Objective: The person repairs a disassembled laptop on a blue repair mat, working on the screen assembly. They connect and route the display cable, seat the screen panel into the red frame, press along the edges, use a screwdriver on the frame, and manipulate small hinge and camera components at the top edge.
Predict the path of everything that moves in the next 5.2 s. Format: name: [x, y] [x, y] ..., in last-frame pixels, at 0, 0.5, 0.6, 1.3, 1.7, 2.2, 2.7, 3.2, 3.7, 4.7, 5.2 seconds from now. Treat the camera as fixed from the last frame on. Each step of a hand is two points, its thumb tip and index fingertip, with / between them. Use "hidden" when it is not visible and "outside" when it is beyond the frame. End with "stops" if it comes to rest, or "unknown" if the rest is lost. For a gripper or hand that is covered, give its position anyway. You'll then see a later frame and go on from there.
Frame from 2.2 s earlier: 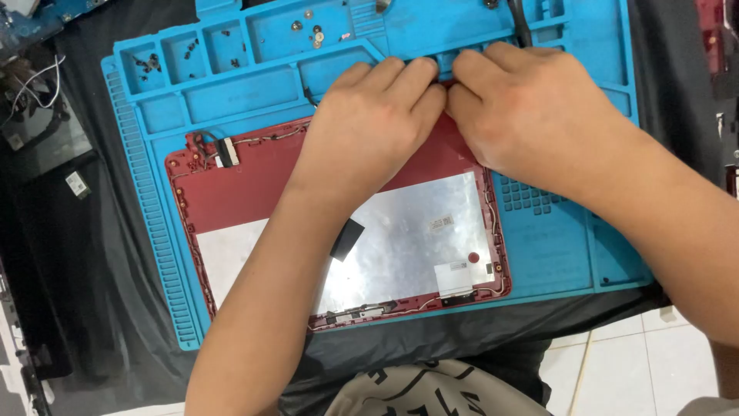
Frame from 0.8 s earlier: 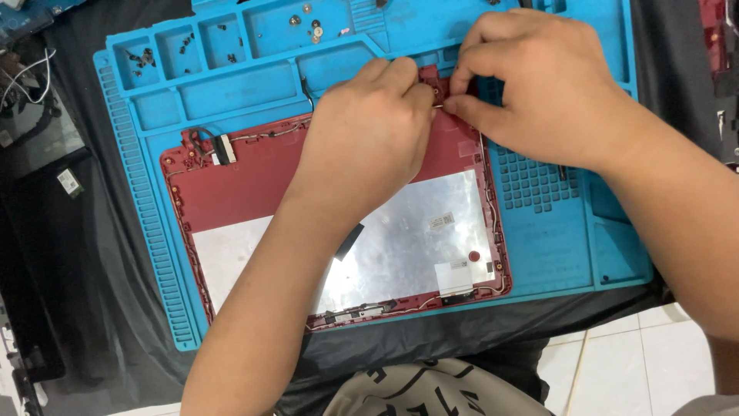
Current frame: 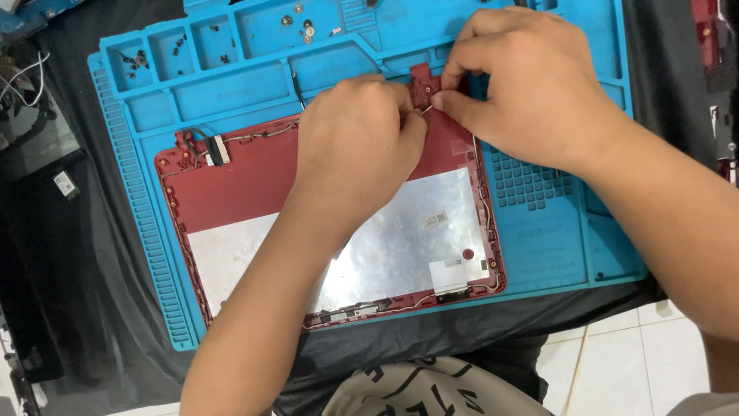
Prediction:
white and black antenna wires: [423, 110] [424, 110] [423, 108] [424, 107] [422, 108] [421, 109] [426, 110] [424, 111] [421, 112] [413, 93] [409, 97]
left hand: [414, 114]/[401, 124] [413, 111]/[402, 118] [413, 111]/[402, 118] [418, 103]/[408, 110] [406, 111]/[402, 116] [418, 103]/[411, 104] [406, 110]/[406, 116] [412, 116]/[410, 119] [409, 113]/[410, 117] [388, 67]/[396, 60] [393, 90]/[381, 94]
right hand: [443, 102]/[458, 89] [449, 103]/[457, 91] [446, 101]/[456, 88] [444, 101]/[454, 91] [444, 101]/[453, 92] [443, 103]/[452, 93] [445, 99]/[459, 94] [440, 102]/[455, 91] [440, 104]/[454, 93] [435, 105]/[418, 79] [431, 108]/[428, 96]

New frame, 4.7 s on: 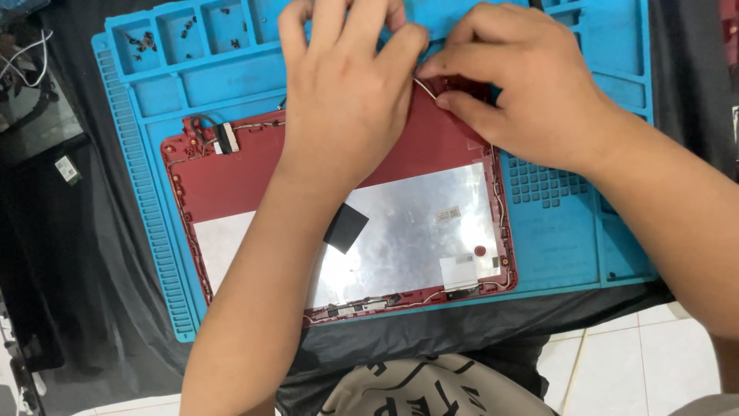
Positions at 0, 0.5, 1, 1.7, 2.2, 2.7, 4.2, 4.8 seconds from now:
white and black antenna wires: [423, 87] [417, 91] [419, 86] [435, 92] [410, 58] [394, 54] [404, 55] [409, 54]
left hand: [399, 59]/[407, 53] [402, 84]/[390, 87] [400, 83]/[391, 87] [404, 75]/[409, 66] [412, 127]/[414, 120] [404, 122]/[406, 116] [394, 119]/[421, 87] [376, 66]/[385, 48]
right hand: [443, 100]/[428, 74] [439, 103]/[437, 91] [439, 104]/[438, 84] [430, 82]/[436, 74] [433, 74]/[442, 67] [433, 76]/[430, 54] [440, 92]/[464, 78] [445, 90]/[456, 81]

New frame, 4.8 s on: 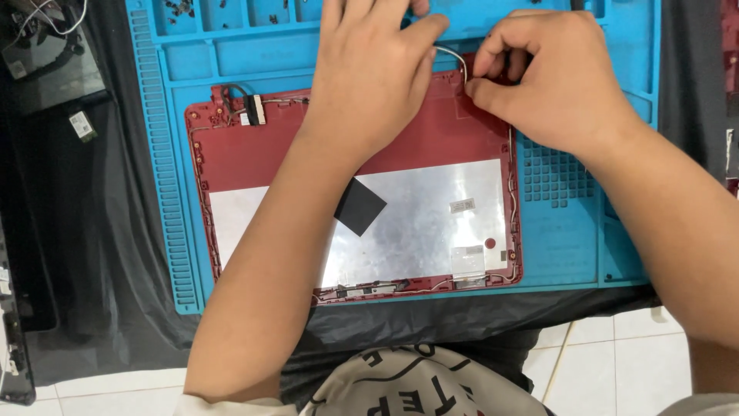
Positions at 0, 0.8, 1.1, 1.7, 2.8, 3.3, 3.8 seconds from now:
white and black antenna wires: [445, 50] [459, 57] [452, 43] [437, 13] stops
left hand: [421, 53]/[434, 35] [439, 42]/[439, 20] [481, 34]/[459, 43] [280, 163]/[269, 127] [272, 156]/[258, 111] unknown
right hand: [478, 86]/[491, 78] [480, 84]/[487, 73] [493, 81]/[499, 68] [512, 59]/[521, 40] outside outside outside

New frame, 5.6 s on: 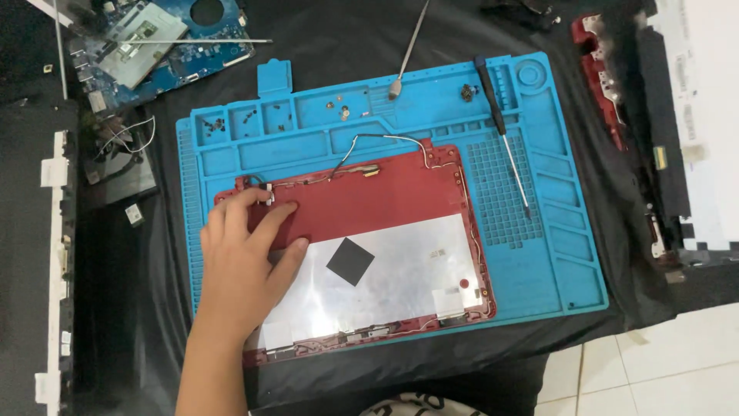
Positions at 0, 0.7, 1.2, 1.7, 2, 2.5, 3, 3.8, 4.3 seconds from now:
laptop screen panel: hidden hidden [389, 280] [355, 296] [358, 254] [347, 161] [374, 165] [279, 102] [271, 109]
display cable with gold connector: [323, 179] [323, 179] [323, 179] [323, 179] [323, 179] [323, 179] [323, 179] [323, 179] [341, 176]
left hand: [303, 245]/[291, 206] [297, 240]/[284, 203] [271, 365]/[164, 397] [277, 351]/[277, 347] [260, 331]/[237, 298] [241, 199]/[207, 154] [280, 186]/[244, 134] [194, 133]/[188, 124] [192, 136]/[192, 129]

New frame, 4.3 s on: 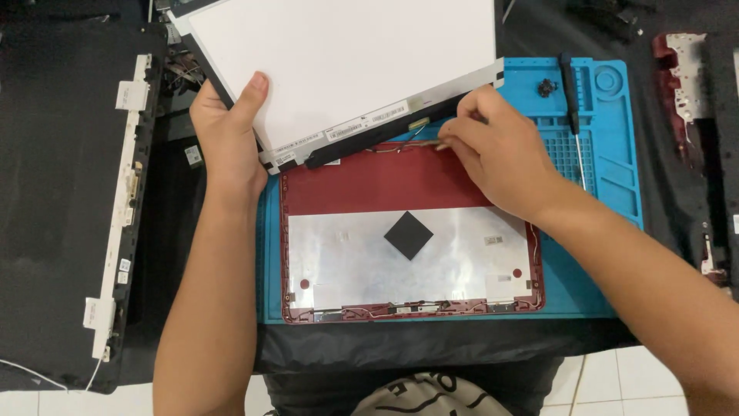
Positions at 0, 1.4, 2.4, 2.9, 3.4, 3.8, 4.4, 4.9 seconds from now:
laptop screen panel: [346, 64] [341, 72] [342, 77] [340, 80] [340, 82] [337, 87] stops
display cable with gold connector: [398, 148] [394, 143] [393, 142] [393, 142] [394, 141] [420, 128] [394, 143] [429, 122]
left hand: [263, 75]/[262, 69] [255, 78]/[256, 71] [264, 83]/[259, 74] [265, 86]/[256, 73] [275, 94]/[260, 80] [278, 100]/[264, 83] [266, 97]/[257, 78] [273, 106]/[263, 80]
right hand: [448, 145]/[445, 135] [439, 120]/[440, 113] [440, 117]/[469, 124] [441, 116]/[467, 128] [441, 115]/[469, 128] [442, 114]/[471, 127] [438, 112]/[430, 120] [440, 111]/[435, 123]

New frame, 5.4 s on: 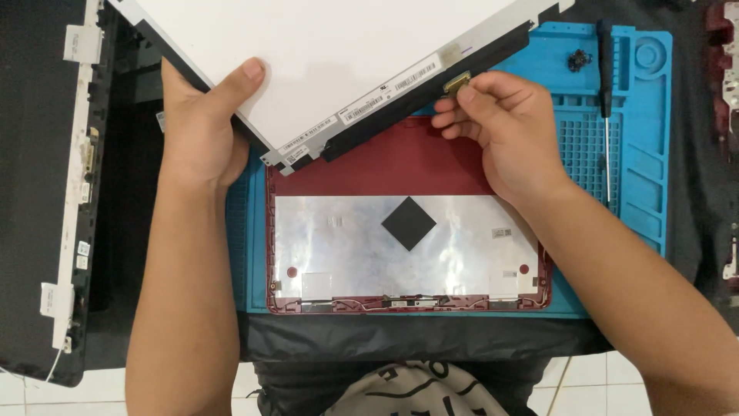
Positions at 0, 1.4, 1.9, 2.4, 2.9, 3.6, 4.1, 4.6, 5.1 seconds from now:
laptop screen panel: [341, 55] [336, 58] [345, 59] [347, 56] [452, 198] [436, 233] [426, 230] [418, 208] [418, 212]
display cable with gold connector: [439, 102] [406, 123] [445, 102] [329, 119] stops
left hand: [264, 66]/[245, 26] [265, 67]/[253, 27] [272, 74]/[253, 22] [270, 83]/[247, 24] [330, 261]/[346, 223] [318, 286]/[376, 251] [276, 245]/[332, 197] [268, 216]/[303, 167] [283, 227]/[302, 179]
right hand: [464, 90]/[454, 96] [459, 89]/[448, 100] [461, 90]/[452, 101] [538, 76]/[522, 57] [555, 97]/[530, 91] [531, 146]/[533, 141] [513, 167]/[543, 162] [513, 155]/[524, 119] [509, 172]/[519, 127]

